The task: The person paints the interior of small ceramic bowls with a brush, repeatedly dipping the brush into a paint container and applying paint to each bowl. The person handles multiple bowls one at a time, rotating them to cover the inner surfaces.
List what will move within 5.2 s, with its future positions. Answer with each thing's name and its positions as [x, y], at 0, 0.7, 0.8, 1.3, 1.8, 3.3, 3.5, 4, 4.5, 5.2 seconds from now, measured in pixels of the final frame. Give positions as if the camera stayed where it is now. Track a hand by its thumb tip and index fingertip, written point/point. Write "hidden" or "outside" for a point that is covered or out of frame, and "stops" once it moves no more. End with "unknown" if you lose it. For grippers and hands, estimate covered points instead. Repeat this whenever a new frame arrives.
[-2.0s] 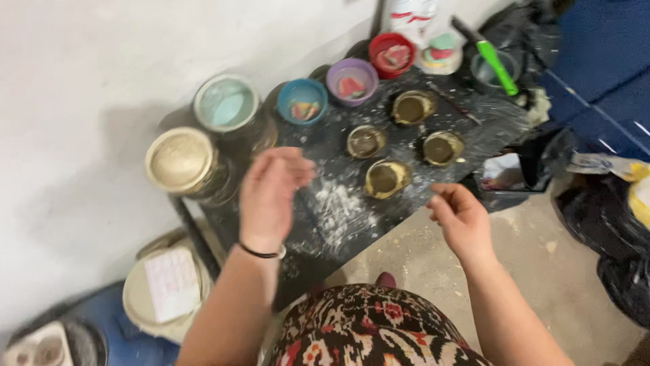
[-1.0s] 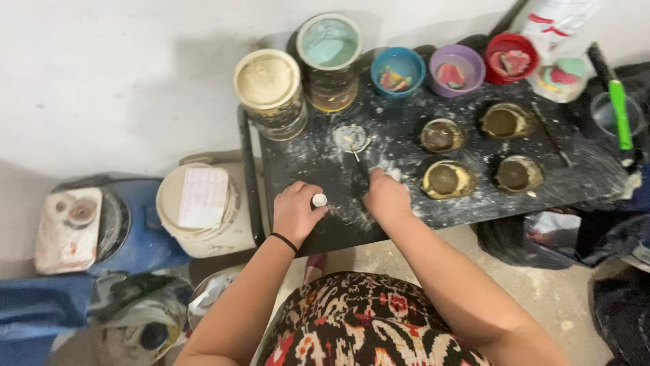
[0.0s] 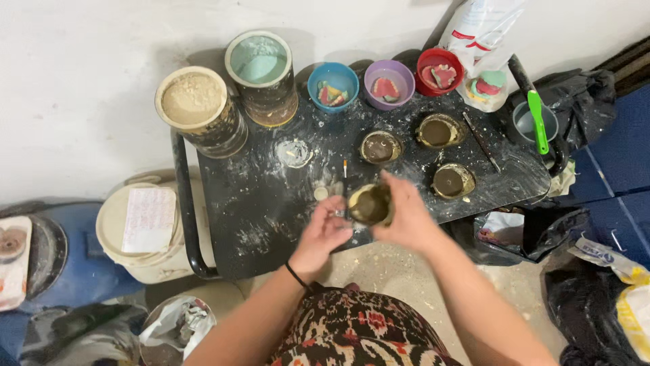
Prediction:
thin blue paintbrush: [345, 183] [349, 180] [351, 181] [357, 219] [336, 215] [324, 249] [335, 261] [348, 251] [335, 212] [314, 225]
oval brown bowl with yellow interior ring: [370, 204] [304, 217] [302, 219] [276, 211] [273, 208] [298, 220] [299, 219] [284, 206] [281, 201] [297, 216]
left hand: [355, 232]/[343, 199] [266, 191]/[315, 184] [263, 190]/[315, 187] [245, 184]/[298, 184] [244, 183]/[290, 182] [282, 197]/[308, 202] [283, 197]/[308, 201] [264, 189]/[288, 188] [258, 188]/[282, 188] [282, 195]/[305, 200]
right hand: [374, 237]/[382, 178] [345, 212]/[353, 205] [341, 206]/[346, 201] [345, 214]/[344, 208] [333, 213]/[332, 210] [320, 238]/[315, 230] [316, 245]/[313, 244] [330, 236]/[328, 228] [332, 213]/[333, 209] [313, 213]/[308, 204]

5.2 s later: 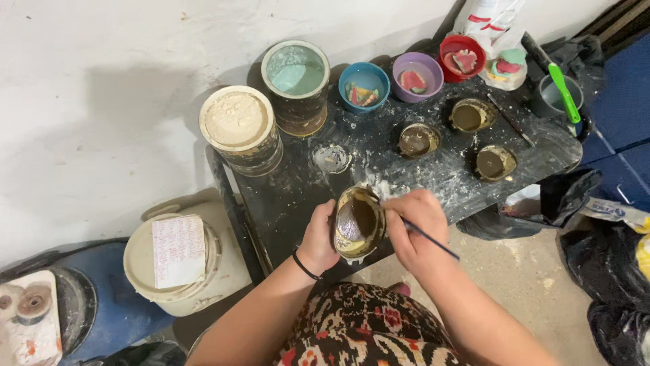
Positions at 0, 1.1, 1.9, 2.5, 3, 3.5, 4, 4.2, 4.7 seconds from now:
thin blue paintbrush: [413, 227] [427, 254] [420, 234] [419, 235] [420, 242] [413, 213] [415, 207] [400, 220] [399, 224]
oval brown bowl with yellow interior ring: [359, 222] [357, 217] [365, 216] [368, 220] [366, 222] [333, 199] [337, 202] [344, 203] [349, 205]
left hand: [339, 203]/[362, 204] [334, 201]/[361, 197] [344, 201]/[366, 195] [350, 202]/[373, 206] [352, 202]/[374, 204] [324, 212]/[325, 184] [349, 232]/[333, 184] [354, 237]/[333, 178] [358, 242]/[338, 180]
right hand: [393, 216]/[383, 207] [394, 243]/[382, 239] [397, 233]/[391, 240] [390, 244]/[383, 250] [393, 232]/[384, 221] [395, 216]/[392, 210] [402, 207]/[399, 202] [380, 219]/[373, 212] [378, 219]/[373, 219]

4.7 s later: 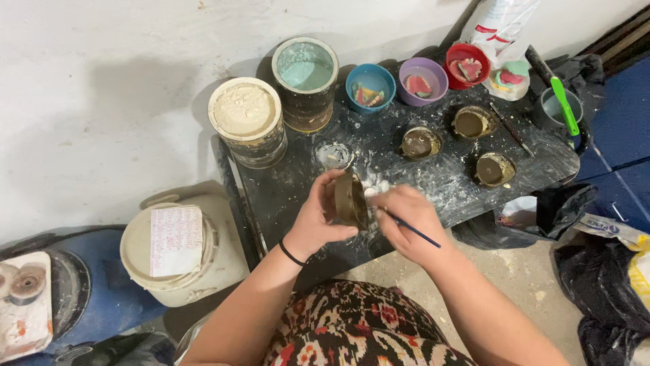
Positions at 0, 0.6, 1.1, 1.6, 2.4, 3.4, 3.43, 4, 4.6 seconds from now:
thin blue paintbrush: [399, 221] [415, 218] [382, 199] [393, 188] [404, 204] [407, 208] [407, 208] [413, 231] [415, 224]
oval brown bowl with yellow interior ring: [350, 200] [347, 199] [356, 212] [337, 217] [344, 204] [355, 206] [355, 206] [355, 199] [354, 200]
left hand: [358, 237]/[341, 176] [359, 231]/[339, 182] [373, 245]/[346, 197] [322, 227]/[345, 204] [334, 220]/[341, 202] [354, 228]/[351, 185] [354, 228]/[350, 185] [359, 232]/[347, 175] [360, 240]/[345, 171]
right hand: [379, 215]/[374, 215] [395, 212]/[385, 209] [358, 251]/[367, 198] [379, 215]/[378, 183] [390, 207]/[387, 205] [382, 202]/[376, 202] [382, 208]/[378, 211] [388, 227]/[384, 230] [390, 221]/[385, 226]

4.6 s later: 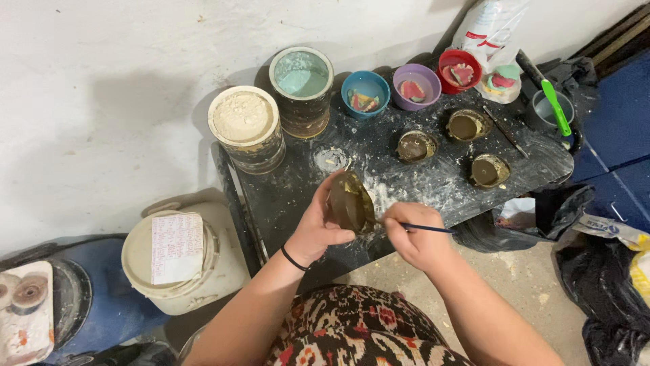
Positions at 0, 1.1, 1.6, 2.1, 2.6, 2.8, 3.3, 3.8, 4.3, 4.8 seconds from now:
thin blue paintbrush: [411, 226] [384, 229] [410, 212] [401, 206] [395, 215] [400, 217] [399, 212] [402, 213] [405, 204] [419, 237]
oval brown bowl with yellow interior ring: [351, 203] [351, 245] [327, 204] [333, 205] [344, 211] [346, 210] [348, 208] [345, 205] [350, 209] [339, 197]
left hand: [358, 242]/[343, 175] [332, 209]/[366, 216] [303, 202]/[320, 190] [310, 200]/[324, 189] [327, 201]/[338, 188] [332, 204]/[343, 185] [343, 213]/[341, 180] [343, 220]/[337, 174] [331, 217]/[344, 185] [323, 214]/[329, 169]
right hand: [387, 224]/[383, 229] [361, 285]/[369, 231] [392, 210]/[387, 205] [387, 207]/[380, 205] [371, 211]/[365, 208] [376, 218]/[378, 224] [379, 207]/[372, 209] [381, 207]/[375, 208] [385, 198]/[373, 193] [388, 229]/[379, 228]

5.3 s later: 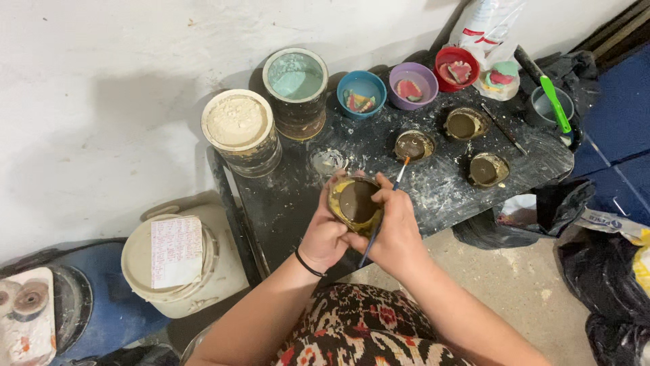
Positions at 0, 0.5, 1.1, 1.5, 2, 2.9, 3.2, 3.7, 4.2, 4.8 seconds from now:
thin blue paintbrush: [382, 213] [406, 207] [438, 179] [478, 152] [457, 204] [393, 219] [395, 215] [393, 244] [398, 259] [409, 259]
oval brown bowl with yellow interior ring: [356, 203] [376, 206] [424, 184] stops
oval brown bowl with pale interior ring: [489, 170] [489, 170] [489, 170] [481, 174] [436, 204] [330, 220] [333, 226] [345, 229] [354, 232] [353, 230]
left hand: [350, 233]/[342, 176] [362, 234]/[351, 185] [366, 259]/[369, 229] [385, 264]/[390, 241] [408, 237]/[392, 196] [300, 205]/[346, 210] [304, 210]/[334, 205] [324, 211]/[347, 208] [334, 215]/[355, 213] [336, 207]/[358, 203]
right hand: [347, 240]/[377, 204] [370, 241]/[396, 203] [430, 210]/[432, 184] [479, 207]/[466, 151] [427, 239]/[446, 200] [380, 219]/[378, 214] [379, 214]/[377, 210] [361, 249]/[359, 246] [365, 258]/[361, 266] [385, 248]/[376, 244]

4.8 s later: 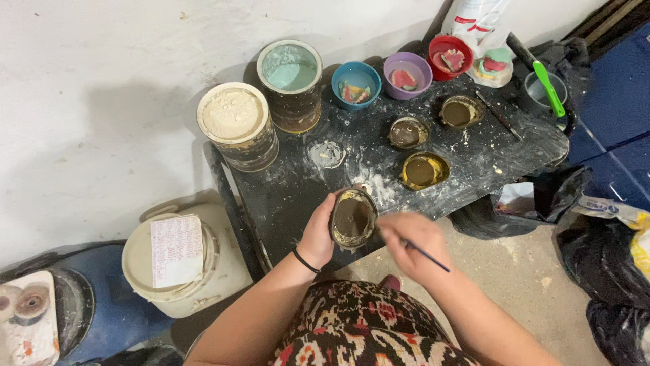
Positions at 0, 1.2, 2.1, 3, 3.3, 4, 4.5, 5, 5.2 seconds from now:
thin blue paintbrush: [409, 244] [403, 238] [394, 200] [383, 213] [394, 209] [393, 216] [403, 195] [407, 195] [393, 203]
oval brown bowl with pale interior ring: [352, 219] [360, 219] [332, 208] [348, 213] [347, 211] [349, 214] [327, 197] [331, 197] [339, 198]
left hand: [334, 197]/[356, 193] [344, 197]/[363, 190] [311, 197]/[329, 195] [332, 191]/[351, 196] [330, 189]/[352, 192] [333, 194]/[353, 195] [308, 194]/[317, 175] [337, 217]/[318, 172] [347, 225]/[330, 177]
right hand: [384, 234]/[376, 231] [382, 226]/[371, 218] [378, 201]/[376, 199] [357, 219]/[352, 226] [373, 214]/[368, 215] [369, 214]/[361, 208] [385, 198]/[380, 196] [393, 193]/[385, 191] [372, 199]/[365, 198]

